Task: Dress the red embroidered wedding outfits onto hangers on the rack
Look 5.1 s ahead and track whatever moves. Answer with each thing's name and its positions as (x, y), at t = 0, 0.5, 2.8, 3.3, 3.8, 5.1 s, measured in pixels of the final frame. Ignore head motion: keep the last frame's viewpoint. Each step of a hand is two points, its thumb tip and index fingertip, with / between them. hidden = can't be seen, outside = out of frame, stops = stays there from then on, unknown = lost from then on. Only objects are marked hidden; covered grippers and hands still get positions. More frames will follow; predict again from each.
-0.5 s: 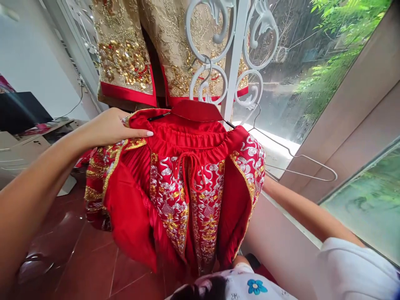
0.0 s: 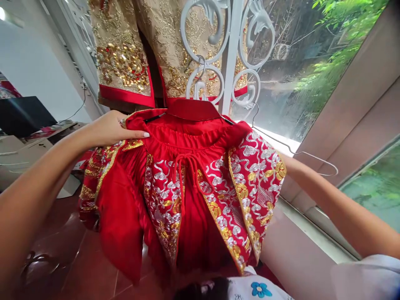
red embroidered jacket: (125, 196) (149, 194) (219, 174) (209, 172) (197, 181) (206, 185)
left hand: (146, 137)/(131, 137) (153, 140)/(145, 142) unknown

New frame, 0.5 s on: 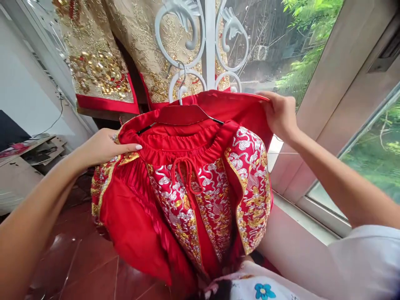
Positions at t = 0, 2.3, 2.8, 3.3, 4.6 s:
red embroidered jacket: (141, 204) (209, 176) (201, 174) (190, 184) (198, 187)

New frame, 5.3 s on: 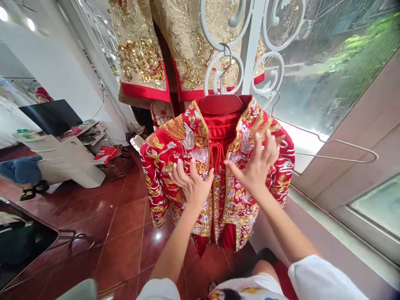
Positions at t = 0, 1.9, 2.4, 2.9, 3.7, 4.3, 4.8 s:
red embroidered jacket: (216, 167) hidden (225, 168) (223, 168) (235, 169) (222, 163) (223, 156)

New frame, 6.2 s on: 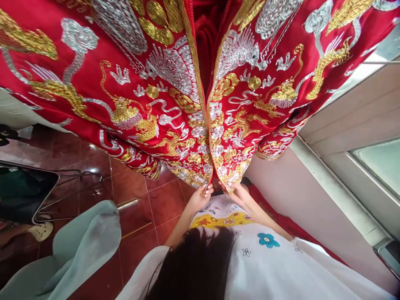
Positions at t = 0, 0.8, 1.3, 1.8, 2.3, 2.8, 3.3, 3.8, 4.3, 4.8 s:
left hand: (207, 185)/(205, 186) (214, 181)/(213, 176) (214, 181)/(214, 177) (215, 181)/(212, 172) (215, 181)/(211, 171) (213, 181)/(207, 171) (212, 182)/(205, 171) (213, 184)/(211, 180) (213, 182)/(207, 173) (212, 182)/(206, 174)

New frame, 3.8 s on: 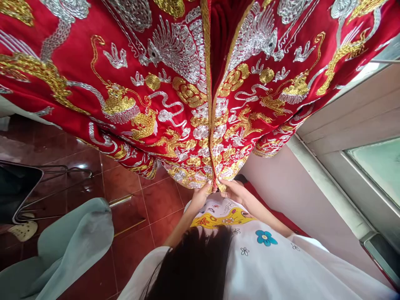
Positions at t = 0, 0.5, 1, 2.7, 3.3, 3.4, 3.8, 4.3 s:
red embroidered jacket: (211, 96) (209, 95) (209, 96) (208, 90) (206, 94) (205, 91) (205, 104) (209, 89)
left hand: (211, 181)/(209, 178) (211, 180)/(205, 171) (210, 180)/(204, 172) (214, 169)/(213, 173) (209, 169)/(209, 168) (209, 169)/(209, 167) (210, 170)/(211, 171) unknown
right hand: (218, 180)/(217, 179) (213, 183)/(215, 184) (214, 181)/(218, 186) (207, 147)/(206, 155) (208, 156)/(208, 163) (208, 154)/(208, 161) (222, 9)/(217, 45) unknown

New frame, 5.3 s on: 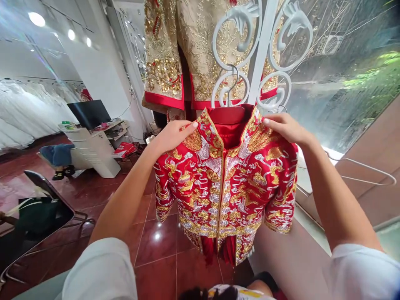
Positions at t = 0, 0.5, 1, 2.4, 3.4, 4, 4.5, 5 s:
red embroidered jacket: (223, 175) (225, 175) (222, 175) (223, 217) (225, 232) (227, 225) stops
red embroidered skirt: (220, 248) (222, 254) (220, 254) (211, 270) (221, 274) (218, 262) stops
red hanger with metal hook: (227, 115) (230, 114) (227, 114) (232, 174) (226, 204) (229, 201) stops
thin wire hanger: (328, 165) (328, 165) (328, 165) (328, 165) (328, 165) (292, 159) (295, 136) (299, 110)
left hand: (196, 127)/(189, 137) (202, 106)/(183, 120) (200, 108)/(185, 124) (197, 182)/(186, 183) (208, 207)/(203, 207) (203, 210)/(196, 201) (170, 239)/(170, 236) (171, 179)/(173, 174)
right hand: (261, 121)/(261, 127) (261, 103)/(275, 114) (261, 113)/(274, 122) (269, 192)/(274, 194) (248, 215)/(250, 215) (324, 169)/(330, 159) unknown

